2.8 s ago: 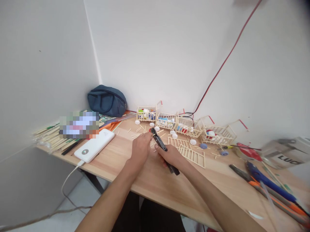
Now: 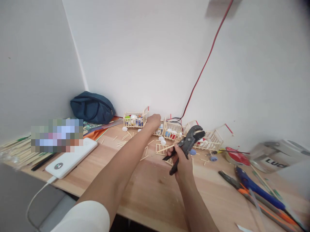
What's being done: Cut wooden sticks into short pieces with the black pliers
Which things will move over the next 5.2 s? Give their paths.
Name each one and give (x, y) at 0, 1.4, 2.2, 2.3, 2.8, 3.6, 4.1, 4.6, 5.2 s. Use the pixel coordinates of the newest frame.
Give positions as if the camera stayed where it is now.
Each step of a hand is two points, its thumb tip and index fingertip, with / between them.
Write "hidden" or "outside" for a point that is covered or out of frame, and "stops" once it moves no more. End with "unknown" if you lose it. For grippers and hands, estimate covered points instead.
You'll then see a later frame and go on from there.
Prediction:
black pliers: (186, 146) (162, 144) (154, 146) (153, 148) (161, 145) (160, 147) (160, 147) (160, 145) (169, 140)
thin wooden sticks: hidden (146, 159) (142, 158) (142, 158) (146, 153) (145, 158) (145, 158) (143, 161) (152, 152)
left hand: (159, 124)/(158, 120) (153, 150)/(152, 157) (150, 149)/(147, 155) (150, 149)/(147, 156) (151, 152)/(149, 157) (152, 155)/(152, 160) (150, 154)/(151, 159) (152, 154)/(151, 161) (150, 154)/(149, 158)
right hand: (175, 144)/(175, 147) (153, 148)/(155, 151) (150, 150)/(149, 150) (149, 151)/(148, 149) (153, 149)/(153, 151) (154, 150)/(153, 153) (153, 150)/(153, 154) (151, 150)/(154, 158) (160, 145)/(161, 150)

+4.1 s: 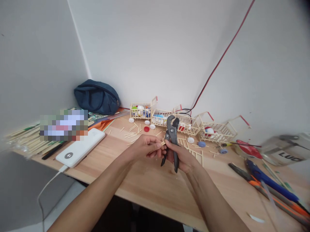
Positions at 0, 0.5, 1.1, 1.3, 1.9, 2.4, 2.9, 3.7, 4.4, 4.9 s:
black pliers: (172, 139) (171, 136) (182, 131) (182, 132) (181, 132) (179, 133) (178, 133) (172, 139) (168, 139) (181, 145)
thin wooden sticks: (156, 149) (154, 152) (163, 143) (162, 142) (161, 143) (159, 142) (159, 142) (145, 130) (143, 128) (146, 128)
left hand: (163, 145)/(163, 150) (164, 145)/(162, 152) (162, 145)/(160, 149) (160, 145)/(157, 148) (158, 145)/(156, 147) (157, 144)/(155, 143) (156, 144)/(155, 143) (149, 130)/(147, 131) (146, 127)/(144, 128) (149, 129)/(146, 130)
right hand: (166, 141)/(164, 145) (162, 141)/(164, 149) (172, 136)/(172, 141) (171, 136)/(171, 141) (170, 136)/(170, 141) (169, 136)/(169, 140) (168, 137)/(168, 139) (166, 139)/(163, 144) (167, 140)/(160, 146) (169, 154)/(169, 155)

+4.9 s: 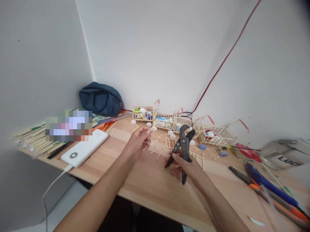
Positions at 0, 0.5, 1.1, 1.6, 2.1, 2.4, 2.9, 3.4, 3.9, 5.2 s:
black pliers: (183, 148) (175, 139) (167, 135) (168, 136) (165, 138) (165, 139) (164, 139) (163, 142) (162, 143) (161, 149)
thin wooden sticks: (150, 130) (152, 130) (150, 132) (150, 124) (158, 128) (159, 129) (159, 129) (157, 130) (155, 132) (154, 133)
left hand: (153, 131)/(150, 132) (155, 132)/(153, 135) (154, 134)/(152, 137) (150, 126)/(151, 128) (154, 133)/(155, 131) (155, 134)/(155, 132) (155, 133)/(154, 131) (155, 132)/(155, 134) stops
right hand: (172, 156)/(171, 157) (173, 145)/(172, 148) (162, 146)/(156, 135) (166, 143)/(160, 140) (167, 146)/(167, 136) (167, 146)/(168, 135) (165, 148)/(166, 140) (161, 150)/(161, 147) (160, 151)/(160, 154) (156, 149)/(158, 160)

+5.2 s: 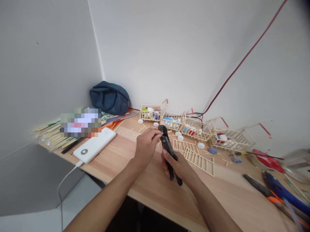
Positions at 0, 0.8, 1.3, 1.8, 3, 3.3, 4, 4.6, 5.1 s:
black pliers: (169, 151) (167, 147) (168, 148) (166, 144) (188, 138) (168, 122) (167, 125) (182, 138) (189, 142)
left hand: (160, 135)/(162, 137) (160, 135)/(162, 135) (159, 135)/(162, 137) (158, 135)/(161, 136) (169, 150)/(168, 149) (152, 137)/(154, 143) (146, 138)/(149, 141) (167, 153)/(170, 145) (132, 135)/(134, 137)
right hand: (163, 150)/(164, 162) (160, 151)/(162, 161) (162, 150)/(165, 161) (161, 148)/(165, 158) (205, 136)/(177, 130) (212, 137)/(182, 128) (202, 140)/(176, 132) (182, 144)/(170, 141) (191, 144)/(177, 143)

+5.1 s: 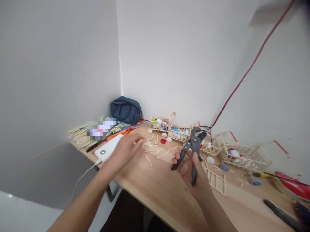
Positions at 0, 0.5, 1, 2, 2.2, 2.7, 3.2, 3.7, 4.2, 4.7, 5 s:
black pliers: (192, 150) (183, 150) (191, 148) (188, 148) (189, 148) (189, 148) (222, 145) (225, 148) (261, 143) (216, 133) (247, 139)
wrapped pair of chopsticks: hidden hidden hidden hidden hidden (113, 136) (118, 108) (171, 113) (177, 118) (166, 121) (166, 122)
black pen: (93, 146) hidden hidden hidden hidden hidden (117, 130) (190, 133) (223, 147) (206, 139) (206, 139)
left hand: (143, 140)/(144, 142) (92, 144)/(92, 148) (94, 143)/(93, 144) (94, 140)/(94, 140) (90, 139)/(92, 135) (107, 140)/(100, 144) (119, 127)/(116, 131) (192, 131)/(184, 136) (186, 133)/(183, 139) (170, 136)/(168, 141) (170, 137)/(168, 142)
right hand: (193, 152)/(182, 150) (178, 157)/(174, 149) (186, 153)/(182, 145) (183, 153)/(179, 147) (184, 153)/(180, 147) (184, 153)/(180, 147) (214, 149)/(208, 141) (212, 148)/(209, 144) (234, 151)/(244, 148) (215, 143)/(219, 139) (236, 149)/(242, 144)

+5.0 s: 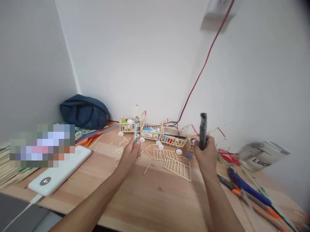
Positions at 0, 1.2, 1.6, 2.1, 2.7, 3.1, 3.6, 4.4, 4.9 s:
black pliers: (203, 131) (225, 139) (224, 140) (226, 144) (185, 159) (151, 186) (154, 186) (158, 192) (158, 192)
wrapped pair of chopsticks: (136, 124) (140, 126) (141, 126) (148, 127) (143, 120) (134, 116) (158, 129) (163, 153) (162, 153)
left hand: (141, 141)/(140, 146) (145, 144)/(141, 152) (145, 145)/(142, 153) (148, 147)/(145, 155) (140, 141)/(142, 148) (134, 136)/(137, 137) (149, 145)/(152, 145) (152, 163)/(150, 170) (150, 161)/(146, 170)
right hand: (196, 141)/(200, 136) (213, 144)/(217, 142) (212, 146)/(214, 143) (213, 149)/(213, 144) (182, 172)/(181, 163) (157, 205)/(156, 179) (155, 212)/(159, 174) (179, 145)/(173, 148) (176, 146)/(170, 148)

